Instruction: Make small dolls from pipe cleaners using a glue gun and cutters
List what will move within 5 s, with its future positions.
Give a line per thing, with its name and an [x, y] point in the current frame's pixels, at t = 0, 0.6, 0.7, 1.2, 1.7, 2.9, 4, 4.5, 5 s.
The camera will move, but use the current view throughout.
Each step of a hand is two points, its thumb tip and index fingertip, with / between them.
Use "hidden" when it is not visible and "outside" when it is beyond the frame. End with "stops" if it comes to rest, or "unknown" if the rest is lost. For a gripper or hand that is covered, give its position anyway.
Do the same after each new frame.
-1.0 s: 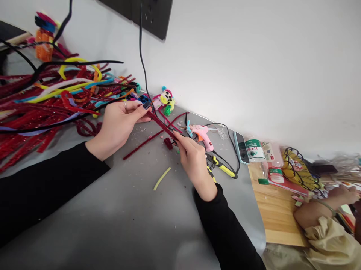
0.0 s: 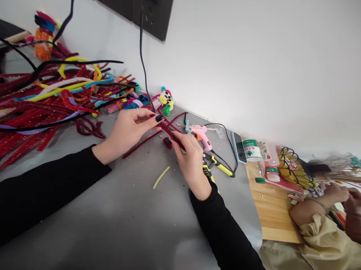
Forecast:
bunch of dark red pipe cleaners: [168, 130] [168, 129] [167, 130] [169, 133] [170, 134] [167, 130] [169, 136] [164, 130] [172, 139]
left hand: [166, 118]/[160, 121] [167, 127]/[166, 121] [168, 131]/[168, 125] [169, 129]/[165, 128] [168, 131]/[168, 130] [161, 126]/[164, 124] [167, 131]/[166, 133] [160, 123]/[160, 121] [167, 134]/[171, 134]
right hand: [173, 138]/[168, 134] [178, 138]/[170, 136] [177, 139]/[169, 137] [173, 140]/[167, 137] [174, 140]/[169, 140] [178, 138]/[181, 133] [179, 136]/[186, 130] [170, 141]/[173, 139] [171, 136]/[169, 138]

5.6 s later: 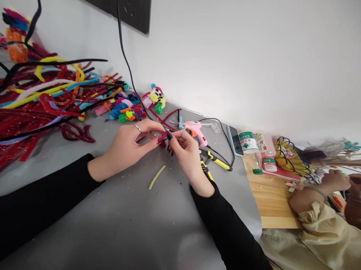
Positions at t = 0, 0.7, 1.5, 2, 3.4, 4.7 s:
bunch of dark red pipe cleaners: [164, 137] [169, 137] [164, 145] [164, 149] [164, 144] [165, 138]
left hand: [158, 137]/[165, 133] [163, 138]/[166, 134] [160, 136]/[164, 146] [168, 135]/[161, 144] [162, 131]/[165, 131] [165, 128]/[156, 129]
right hand: [166, 134]/[168, 139] [167, 138]/[169, 140] [169, 137]/[167, 141] [170, 138]/[163, 142] [171, 135]/[169, 135] [176, 137]/[164, 129]

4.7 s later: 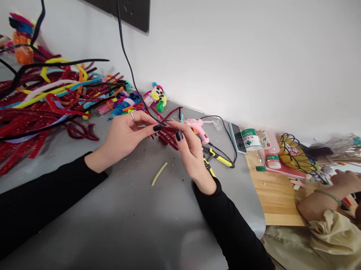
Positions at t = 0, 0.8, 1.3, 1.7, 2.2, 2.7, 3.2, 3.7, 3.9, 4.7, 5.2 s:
bunch of dark red pipe cleaners: [166, 135] [161, 129] [166, 133] [166, 129] [165, 131] [164, 131] [163, 127] [160, 128] [163, 128] [158, 126] [158, 127]
left hand: [166, 125]/[157, 127] [158, 122]/[155, 124] [162, 127]/[158, 128] [161, 127]/[161, 126] [155, 127]/[161, 129] [152, 122]/[157, 127] [160, 124]/[159, 122] [158, 118]/[154, 124] [158, 121]/[156, 126] [151, 121]/[154, 121] [151, 121]/[155, 123]
right hand: [177, 133]/[165, 126] [169, 138]/[163, 131] [174, 129]/[174, 130] [174, 130]/[172, 128] [171, 132]/[169, 130] [172, 134]/[164, 133] [174, 134]/[165, 134] [171, 135]/[164, 137] [174, 133]/[167, 134] [173, 136]/[169, 134] [172, 137]/[162, 138]

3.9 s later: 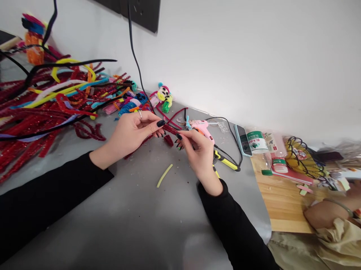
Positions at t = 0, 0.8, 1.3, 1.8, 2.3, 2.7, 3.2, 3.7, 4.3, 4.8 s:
bunch of dark red pipe cleaners: [169, 129] [165, 127] [165, 128] [165, 132] [164, 131] [162, 133] [161, 132] stops
pink glue gun: [201, 126] [201, 126] [201, 126] [201, 126] [206, 124] [199, 121] [192, 124] [189, 125] stops
left hand: [165, 123]/[163, 127] [158, 122]/[160, 122] [158, 122]/[161, 124] [161, 127]/[163, 129] [160, 131]/[160, 131] [156, 130]/[160, 128] stops
right hand: [180, 135]/[174, 136] [179, 137]/[175, 135] [178, 139]/[169, 139] [190, 132]/[187, 126] [203, 135]/[211, 133] [199, 132]/[205, 127] [195, 133]/[198, 127] [192, 133]/[196, 128] stops

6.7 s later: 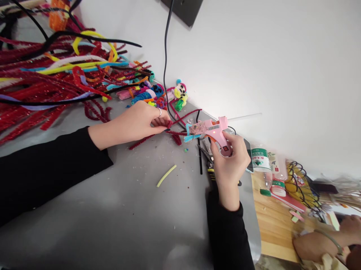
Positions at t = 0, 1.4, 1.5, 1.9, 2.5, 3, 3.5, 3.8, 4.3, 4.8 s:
bunch of dark red pipe cleaners: [170, 130] [170, 130] [170, 130] [170, 129] [178, 126] [186, 144] [187, 158] [187, 158] [186, 159] [184, 160]
pink glue gun: [212, 129] [218, 132] [218, 132] [220, 132] [208, 136] stops
left hand: [165, 128]/[167, 129] [164, 128]/[166, 129] [164, 128]/[166, 129] [164, 127]/[167, 127] [168, 120]/[173, 121] [175, 139]/[179, 136] [179, 153]/[183, 155] [179, 153]/[181, 153] [178, 154]/[182, 154] [177, 154]/[181, 156]
right hand: [215, 140]/[218, 136] [221, 143]/[224, 138] [221, 143]/[224, 137] [223, 143]/[226, 137] [206, 144]/[211, 138] [196, 164]/[189, 147] [183, 170]/[182, 161] [185, 173]/[182, 162] [183, 170]/[182, 163] [179, 164]/[181, 165]

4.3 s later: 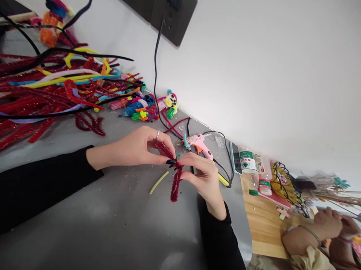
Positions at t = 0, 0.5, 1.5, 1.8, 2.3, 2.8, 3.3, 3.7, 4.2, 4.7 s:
bunch of dark red pipe cleaners: [178, 165] [175, 166] [178, 156] [178, 155] [174, 154] stops
left hand: [170, 161]/[173, 160] [169, 161]/[173, 163] [173, 165]/[182, 151] [174, 165]/[184, 151] [173, 158]/[180, 154] [171, 156]/[180, 155] [171, 154]/[177, 155] [172, 152]/[177, 153] stops
right hand: [174, 175]/[174, 169] [171, 171]/[173, 171] [181, 159]/[181, 161] [182, 158]/[182, 161] [181, 158]/[180, 160] [181, 158]/[178, 157] [181, 157]/[177, 158] [181, 156]/[178, 157] [179, 157]/[175, 155] [180, 156]/[174, 154]

